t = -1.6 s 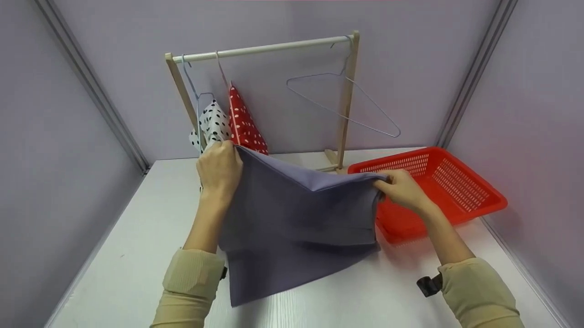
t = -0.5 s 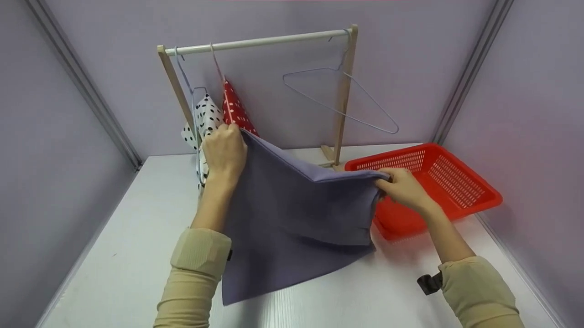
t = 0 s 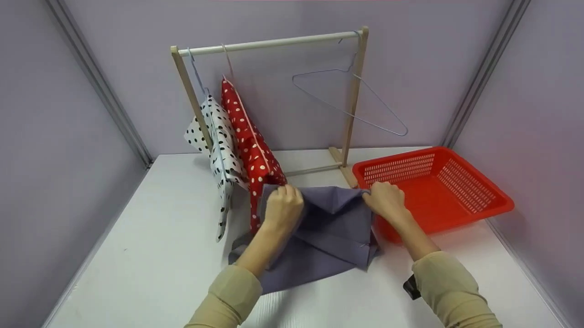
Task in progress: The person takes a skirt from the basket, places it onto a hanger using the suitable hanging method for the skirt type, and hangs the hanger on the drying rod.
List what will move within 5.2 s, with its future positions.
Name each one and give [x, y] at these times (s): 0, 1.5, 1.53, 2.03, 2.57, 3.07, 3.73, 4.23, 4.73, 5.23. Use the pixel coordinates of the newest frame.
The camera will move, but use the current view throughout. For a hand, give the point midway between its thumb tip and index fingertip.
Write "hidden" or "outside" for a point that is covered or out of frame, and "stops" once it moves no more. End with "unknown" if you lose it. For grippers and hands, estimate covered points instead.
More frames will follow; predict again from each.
purple skirt: hidden [309, 234] [309, 232] [305, 235] [304, 235] [304, 235] [306, 232] [306, 234] [307, 233] [303, 205]

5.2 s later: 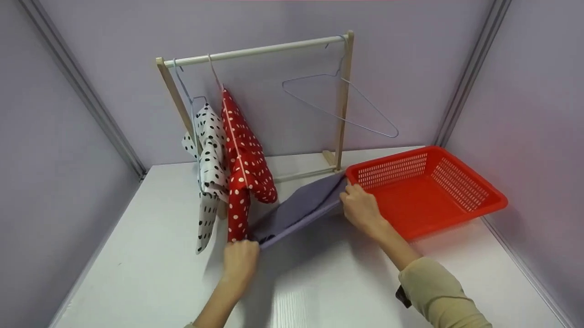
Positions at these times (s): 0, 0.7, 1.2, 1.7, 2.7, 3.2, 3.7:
purple skirt: [297, 211] [277, 196] [300, 224] [306, 232] [301, 229] stops
left hand: [248, 253] [197, 182] [234, 222] [281, 276] [275, 267] [279, 267] [281, 263]
right hand: [343, 200] [349, 136] [354, 146] [347, 184] [333, 247] [325, 244] [345, 244]

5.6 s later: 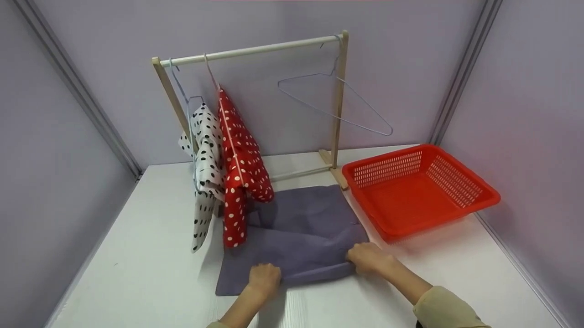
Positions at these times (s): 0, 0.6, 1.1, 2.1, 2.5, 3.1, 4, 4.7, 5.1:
light blue wire hanger: [336, 97] [336, 97] [336, 97] [336, 98] [337, 97] [327, 100] [327, 101] [326, 181] [341, 192]
left hand: [271, 280] [260, 279] [291, 270] [300, 267] [300, 267] [300, 268] [301, 268] [311, 262] [326, 260]
right hand: [355, 264] [332, 270] [336, 264] [392, 126] [394, 126] [357, 134] [355, 126] [354, 198] [360, 219]

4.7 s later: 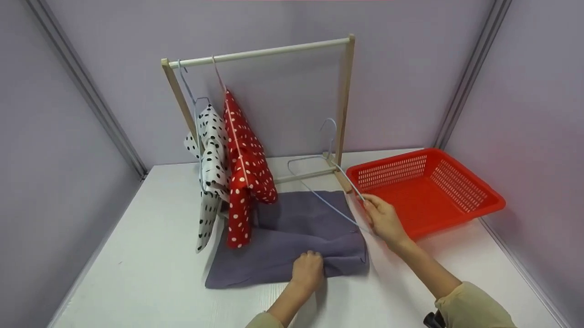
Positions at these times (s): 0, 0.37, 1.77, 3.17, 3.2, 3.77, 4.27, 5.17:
purple skirt: [293, 239] [293, 239] [291, 239] [291, 239] [291, 239] [281, 237] [279, 238] [286, 239]
light blue wire hanger: [330, 183] [346, 195] [357, 222] [367, 228] [367, 228] [362, 231] [355, 230] [337, 234]
left hand: [314, 265] [330, 263] [335, 264] [339, 260] [339, 259] [325, 243] [320, 247] [305, 263]
right hand: [359, 201] [364, 222] [355, 218] [359, 207] [359, 207] [357, 206] [353, 202] [335, 211]

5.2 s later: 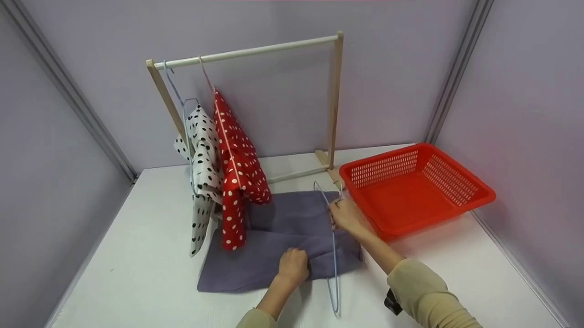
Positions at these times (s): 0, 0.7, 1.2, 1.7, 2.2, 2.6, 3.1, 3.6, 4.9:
purple skirt: [281, 240] [284, 247] [284, 247] [300, 242] [303, 243] [304, 243] [303, 240] [305, 235] [285, 186]
light blue wire hanger: [332, 232] [323, 232] [310, 229] [293, 229] [290, 230] [296, 226] [292, 219] [293, 204] [276, 125]
left hand: [301, 262] [317, 263] [313, 261] [297, 256] [294, 256] [298, 258] [294, 252] [295, 237] [291, 141]
right hand: [329, 210] [322, 207] [325, 236] [350, 240] [355, 243] [353, 242] [351, 237] [392, 233] [394, 235]

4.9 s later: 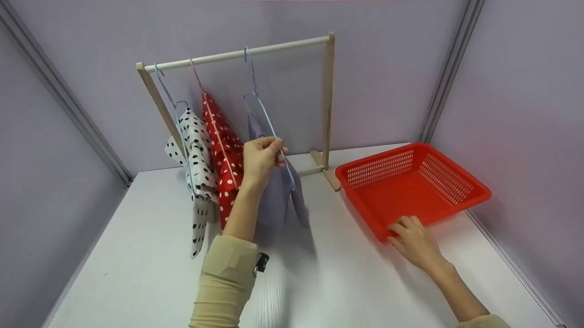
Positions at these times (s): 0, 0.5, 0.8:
purple skirt: [276, 187] [289, 179] [286, 166]
light blue wire hanger: [267, 126] [289, 121] [282, 112]
left hand: [282, 142] [304, 139] [295, 132]

